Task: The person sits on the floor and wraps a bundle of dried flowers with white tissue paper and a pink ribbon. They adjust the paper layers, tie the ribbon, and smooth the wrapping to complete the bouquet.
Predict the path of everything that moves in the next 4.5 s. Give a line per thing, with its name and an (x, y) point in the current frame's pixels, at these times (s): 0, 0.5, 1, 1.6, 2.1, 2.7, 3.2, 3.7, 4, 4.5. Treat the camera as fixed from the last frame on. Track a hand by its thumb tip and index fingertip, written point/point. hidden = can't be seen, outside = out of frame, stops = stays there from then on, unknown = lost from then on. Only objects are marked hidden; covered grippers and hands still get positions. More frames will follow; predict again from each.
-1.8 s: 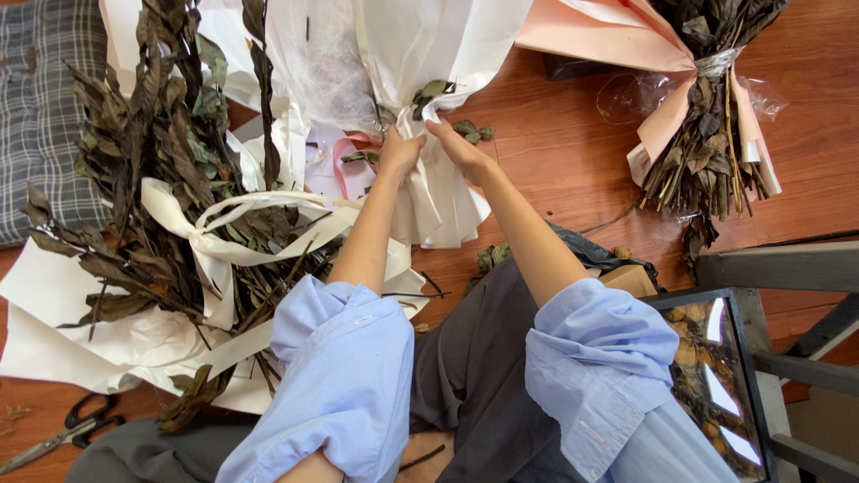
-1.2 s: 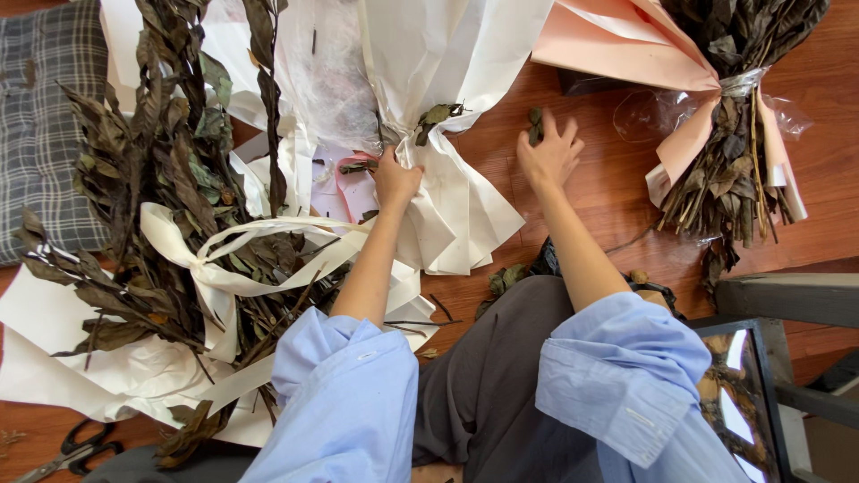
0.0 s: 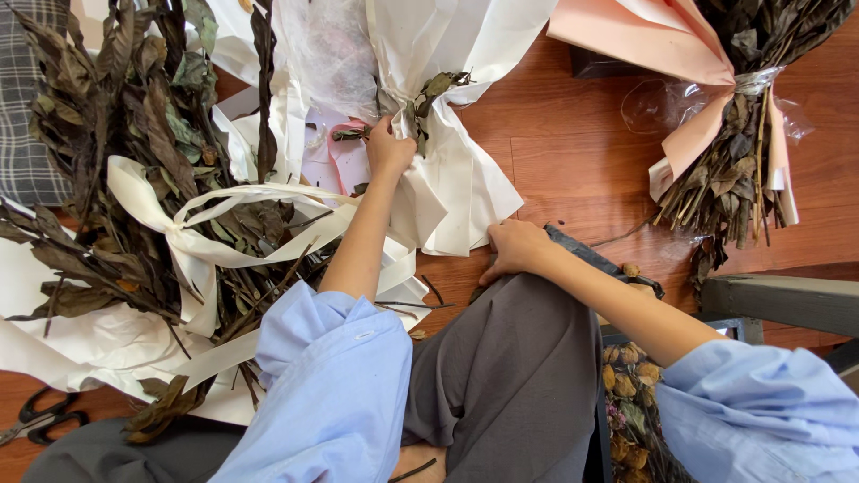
pleated white wrapping paper: (429, 121) (437, 117) (438, 101) (423, 78) (385, 148) (445, 134) (423, 84) (396, 79) (412, 68) (379, 65)
small clump of dried leaves: (494, 272) (510, 166) (435, 132) (409, 127) hidden hidden hidden hidden hidden hidden
left hand: (407, 140)/(398, 123) (411, 137)/(401, 121) (412, 131)/(402, 115) (399, 125)/(394, 111) (378, 83)/(372, 75) (401, 60)/(407, 56) (406, 45)/(368, 25) (378, 42)/(408, 34) (433, 126)/(343, 6) (406, 144)/(322, 9)
right hand: (486, 282)/(497, 246) (500, 150)/(503, 139) (481, 54)/(492, 76) (454, 81)/(446, 63) (465, 122)/(432, 125) (430, 111)/(461, 92) (405, 48)/(445, 10) (389, 122)/(412, 4) (432, 96)/(446, 27) (423, 71)/(384, 66)

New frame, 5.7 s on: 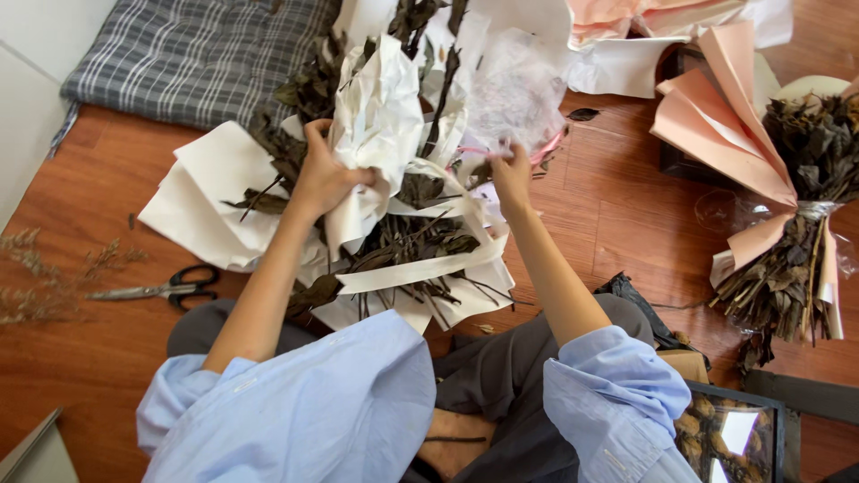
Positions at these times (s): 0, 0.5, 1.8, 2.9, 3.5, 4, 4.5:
pleated white wrapping paper: (372, 134) (367, 128) (385, 143) (407, 157) (411, 140) (405, 136) hidden
sheer white tissue paper: (517, 91) (519, 98) (519, 98) (519, 98) (519, 110) (461, 15) (434, 57)
pink satin ribbon: (540, 152) (540, 152) (540, 152) (540, 152) (540, 152) (465, 59) (467, 132)
large white paper sheets: (215, 199) (215, 199) (304, 134) (349, 106) (355, 78) (346, 80) (343, 90)
left hand: (375, 177)/(331, 126) (397, 170)/(346, 145) (382, 150)/(321, 109) (432, 167)/(369, 97) (428, 164)/(371, 94) (425, 155)/(365, 94) (406, 123)/(365, 127)
right hand: (493, 156)/(500, 139) (336, 144)/(380, 81) (367, 183)/(377, 119) (500, 148)/(480, 154) (524, 96)/(523, 103) (450, 111)/(435, 73) (428, 169)/(405, 148)

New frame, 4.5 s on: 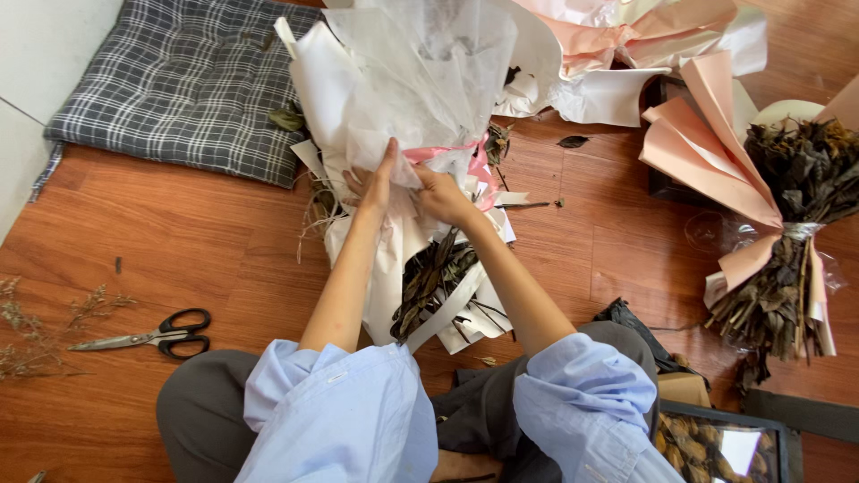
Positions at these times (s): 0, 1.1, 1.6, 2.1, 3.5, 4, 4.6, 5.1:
sheer white tissue paper: (423, 87) (401, 107) (406, 109) (417, 92) (400, 108) (402, 112) (399, 114) (396, 116)
pink satin ribbon: (456, 158) (455, 201) (455, 201) (476, 154) (438, 191) (453, 197) stops
large white paper sheets: (336, 121) (317, 118) (308, 121) (325, 116) (316, 126) stops
dried green leaf sprig: (497, 142) (497, 142) (487, 136) (503, 127) (520, 154) stops
left hand: (397, 150)/(356, 154) (391, 171)/(355, 169) (390, 173)/(329, 171) (400, 147)/(352, 137) (377, 140)/(371, 157) (375, 144)/(364, 145) (373, 146)/(362, 147) (374, 148)/(367, 155)
right hand: (420, 195)/(397, 175) (572, 154)/(575, 127) (475, 164)/(480, 138) (508, 147)/(498, 130) (460, 213)/(457, 199) (467, 270)/(479, 239) (526, 261)/(533, 236) (522, 247)/(523, 240)

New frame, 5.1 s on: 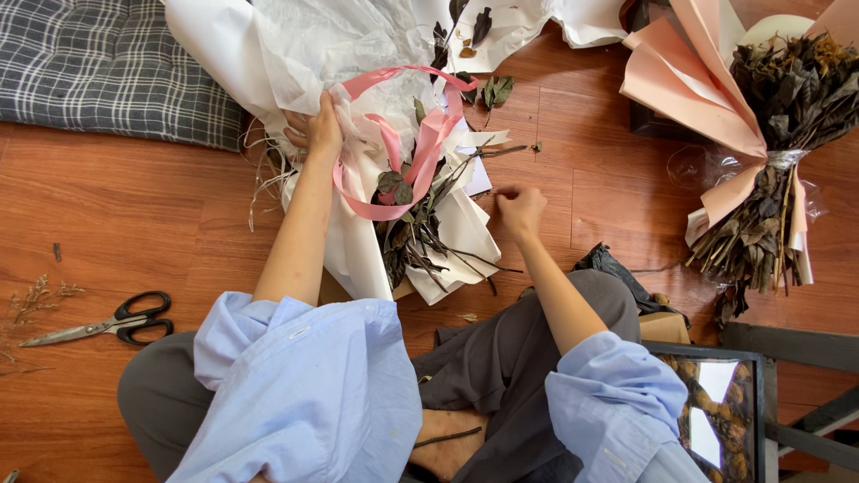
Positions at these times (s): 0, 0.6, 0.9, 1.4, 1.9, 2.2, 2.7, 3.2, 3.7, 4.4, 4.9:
sheer white tissue paper: (349, 54) (341, 46) (342, 38) (334, 36) (332, 31) (327, 23) (336, 33) (333, 29) (326, 24) (347, 30) (354, 46)
pink satin ribbon: (419, 145) (419, 145) (419, 145) (419, 145) (419, 145) (419, 145) (419, 145) (419, 145) (419, 145) (419, 145) (438, 168)
large white paper sheets: (248, 67) (238, 63) (241, 56) (239, 61) (233, 57) (231, 55) (237, 65) (235, 59) (226, 42) (260, 25) (255, 38)
dried green leaf sprig: (493, 91) (493, 91) (493, 91) (493, 91) (498, 84) (466, 85) (499, 123) (443, 194) (439, 214) hidden hidden
left hand: (328, 94)/(321, 104) (327, 94)/(323, 108) (330, 92)/(313, 105) (331, 94)/(307, 96) (328, 101)/(286, 123) (328, 102)/(302, 118) (330, 99)/(296, 107) (328, 95)/(301, 98) (331, 92)/(297, 91) (347, 116)/(328, 65) (389, 115)/(370, 95)
right hand: (501, 195)/(502, 188) (511, 145)/(512, 131) (540, 150)/(537, 143) (395, 155)/(380, 130) (489, 96)/(519, 85) (456, 89)/(470, 78) (502, 135)/(497, 119) (439, 240)/(448, 187) (426, 238)/(460, 157) (367, 122)/(358, 76) (405, 142)/(392, 139)

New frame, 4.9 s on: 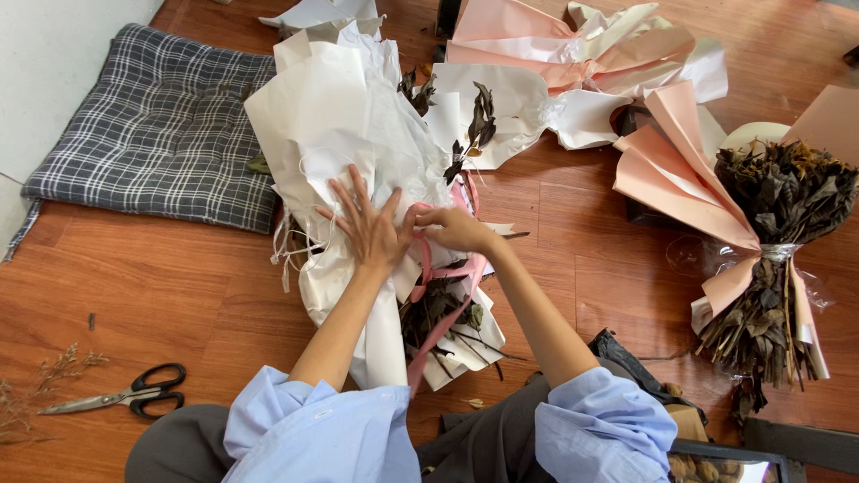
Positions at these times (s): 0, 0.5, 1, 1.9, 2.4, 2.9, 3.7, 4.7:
sheer white tissue paper: (389, 154) (396, 155) (390, 153) (385, 148) (386, 144) (387, 144) (407, 170) (399, 149)
large white paper sheets: (311, 148) (314, 147) (303, 145) (300, 150) (300, 147) (307, 146) (320, 174) (315, 152)
right hand: (426, 230)/(415, 227) (483, 160)/(485, 139) (479, 165)/(474, 161) (499, 170)/(500, 161) (480, 189)/(475, 179) (512, 187)/(507, 175) (505, 372)/(500, 369) (499, 181)/(489, 173)

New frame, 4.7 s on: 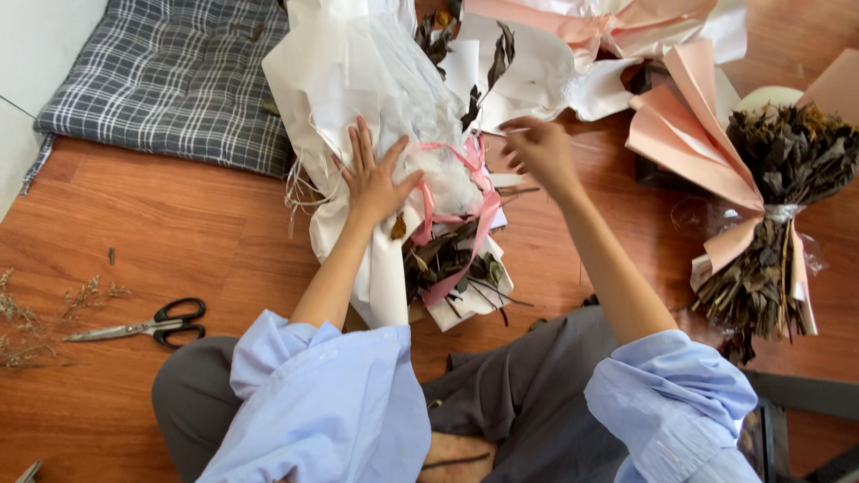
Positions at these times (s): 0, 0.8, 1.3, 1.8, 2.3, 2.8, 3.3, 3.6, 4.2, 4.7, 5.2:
sheer white tissue paper: (409, 101) (407, 97) (373, 69) (387, 70) (407, 107) (415, 111) (419, 108) (418, 114) (413, 117) (375, 96) (403, 119)
large white paper sheets: (325, 101) (324, 87) (309, 92) (314, 99) (319, 103) (324, 107) (325, 106) (327, 107) (326, 114) (320, 117) (323, 122)
twisted white wrapping paper: (566, 89) (576, 7) (433, 98) (440, 120) (525, 123) (553, 298) (546, 290) (490, 306) (458, 283) (393, 239) (388, 253)
left hand: (421, 178)/(406, 140) (419, 176)/(402, 137) (420, 181)/(401, 146) (419, 182)/(398, 146) (420, 183)/(405, 149) (422, 179)/(406, 145) (421, 176)/(408, 142) (419, 178)/(405, 147) (418, 178)/(404, 147) (383, 164)/(368, 139) (418, 206)/(402, 152)
right hand: (511, 135)/(501, 127) (542, 54)/(548, 28) (466, 136)/(464, 135) (412, 99)/(493, 76) (539, 113)/(580, 81) (550, 304)/(567, 282) (571, 294)/(583, 263) (538, 280)/(504, 267) (468, 254)/(462, 251) (386, 227)/(396, 210) (379, 258)/(388, 253)

